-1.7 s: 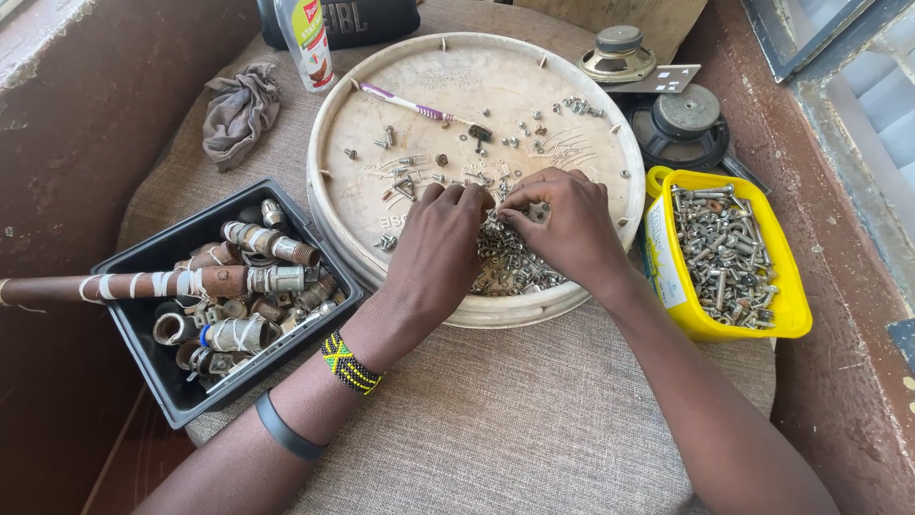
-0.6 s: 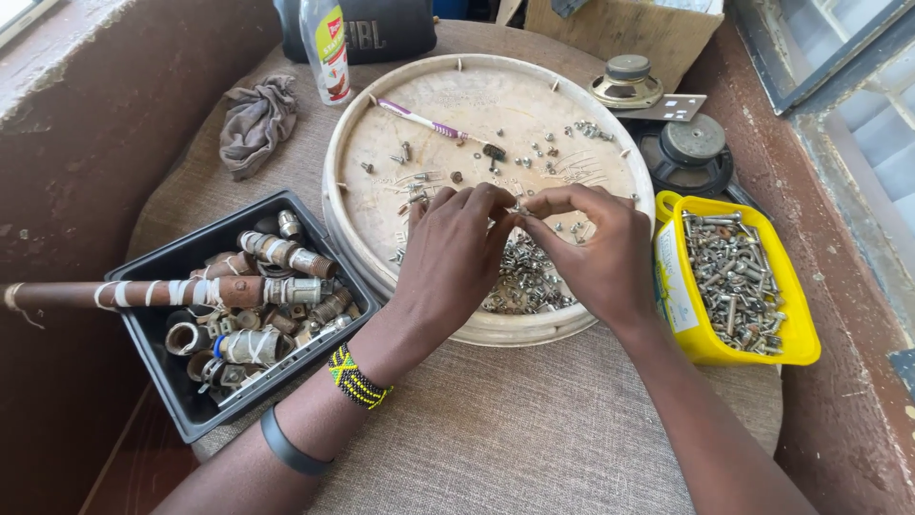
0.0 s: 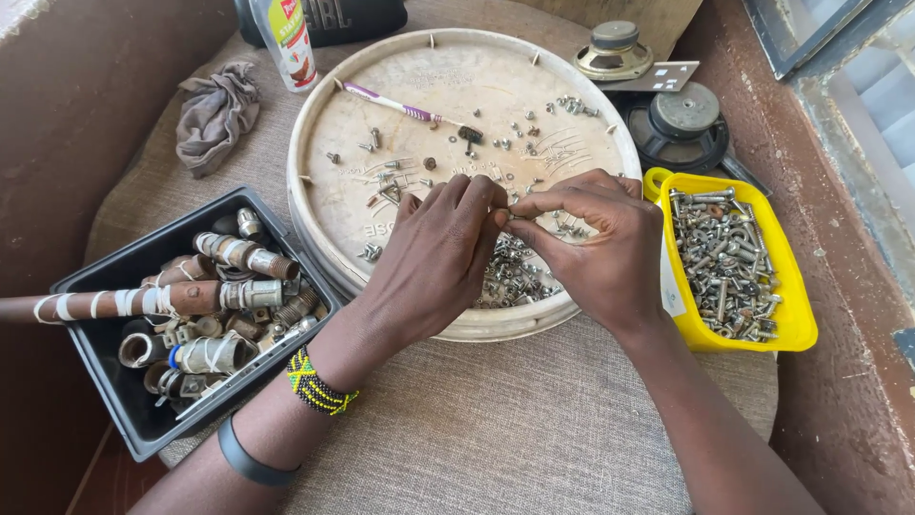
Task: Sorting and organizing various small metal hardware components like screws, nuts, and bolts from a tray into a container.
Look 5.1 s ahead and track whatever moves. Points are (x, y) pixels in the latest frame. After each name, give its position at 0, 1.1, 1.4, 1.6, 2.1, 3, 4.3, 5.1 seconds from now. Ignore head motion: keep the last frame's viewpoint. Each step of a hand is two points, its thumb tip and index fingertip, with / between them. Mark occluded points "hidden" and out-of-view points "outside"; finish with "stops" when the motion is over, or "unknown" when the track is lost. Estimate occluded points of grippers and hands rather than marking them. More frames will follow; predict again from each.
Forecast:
left hand: (502, 211)/(503, 214) (499, 201)/(500, 207) (500, 199)/(498, 205) (499, 201)/(501, 219) (498, 194)/(494, 225) (506, 204)/(511, 221) (488, 194)/(504, 230) (486, 192)/(496, 227)
right hand: (514, 218)/(514, 207) (500, 220)/(517, 202) (494, 228)/(510, 200) (502, 225)/(511, 204) (499, 232)/(504, 205) (508, 233)/(515, 211) (499, 234)/(503, 207) (498, 230)/(505, 208)

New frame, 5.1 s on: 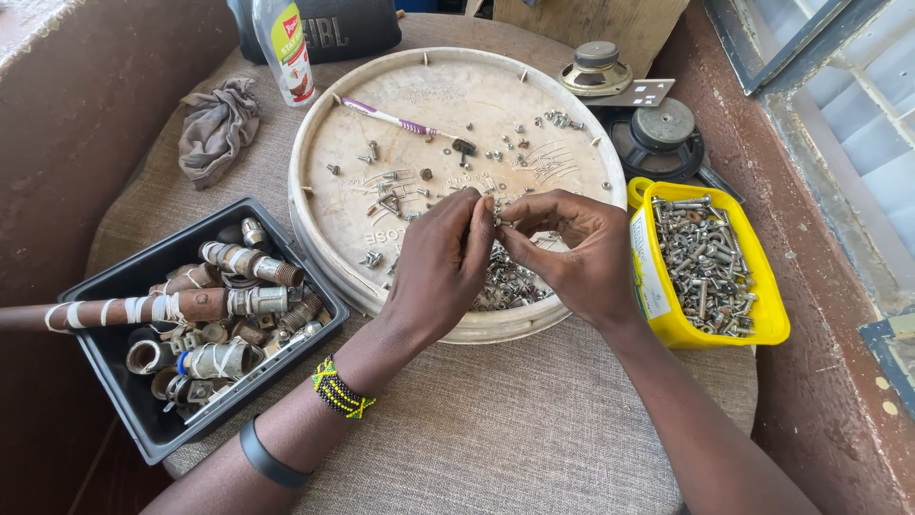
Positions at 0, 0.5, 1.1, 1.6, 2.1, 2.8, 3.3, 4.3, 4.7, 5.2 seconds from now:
right hand: (497, 236)/(503, 215) (492, 236)/(504, 204) (494, 236)/(511, 195) (487, 236)/(505, 191) (493, 235)/(501, 224) (492, 235)/(498, 213) (489, 234)/(495, 211) (494, 232)/(497, 216) (493, 235)/(496, 216) (496, 231)/(502, 222)

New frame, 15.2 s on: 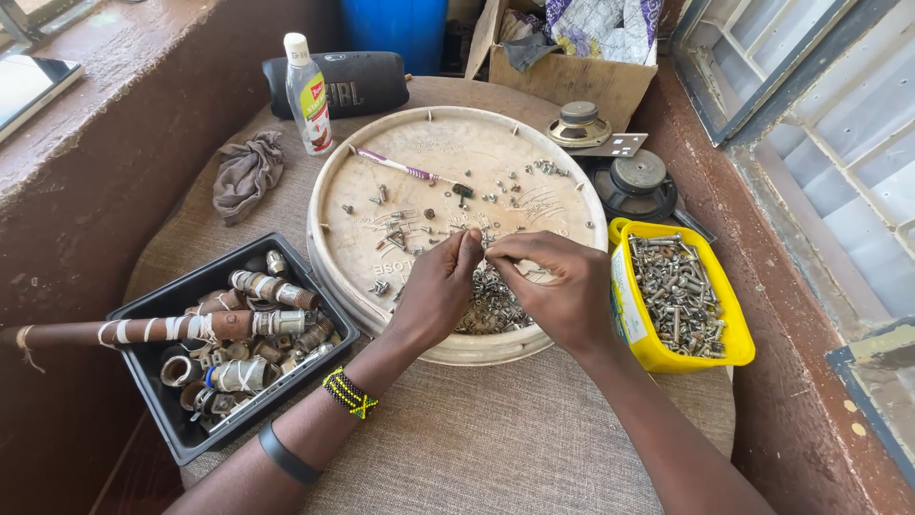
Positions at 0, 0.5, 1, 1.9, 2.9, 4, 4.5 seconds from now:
small screw with nut: (485, 252) (486, 249) (487, 250) (500, 250) (544, 295) hidden hidden
pile of small nuts and screws: (493, 303) (493, 303) (493, 303) (493, 303) (493, 303) (462, 284) (478, 287)
left hand: (473, 233)/(482, 270) (469, 228)/(480, 267) (475, 230)/(482, 267) (494, 235)/(495, 268) (535, 290)/(532, 301) (382, 184)/(421, 192) (398, 191)/(430, 211)
right hand: (494, 256)/(485, 248) (493, 264)/(491, 243) (492, 262)/(491, 245) (500, 259)/(505, 247) (548, 339)/(546, 289) (434, 309)/(417, 282) (484, 289)/(475, 280)

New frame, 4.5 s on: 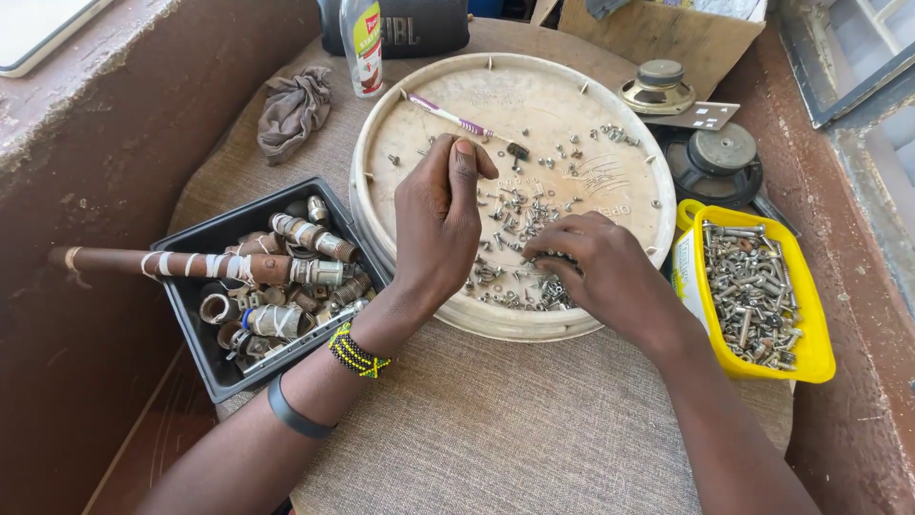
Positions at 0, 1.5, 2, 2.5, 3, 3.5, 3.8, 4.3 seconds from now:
handful of small screws: hidden hidden hidden hidden (520, 235) (505, 219) (478, 202) (486, 202)
pile of small nuts and screws: (526, 260) (550, 261) (543, 266) (540, 268) (540, 268) (540, 268) (540, 268) (517, 263)
left hand: (456, 145)/(488, 171) (513, 182)/(522, 213) (525, 199)/(512, 222) (498, 182)/(516, 186) (513, 190)/(548, 201) (503, 189)/(534, 194) (472, 179)/(500, 169) (475, 185)/(508, 170)
right hand: (532, 263)/(523, 252) (555, 292)/(533, 266) (528, 306)/(508, 291) (556, 241)/(553, 229) (533, 220)/(523, 203) (535, 219)/(528, 188) (544, 237)/(529, 223) (520, 271)/(512, 267)

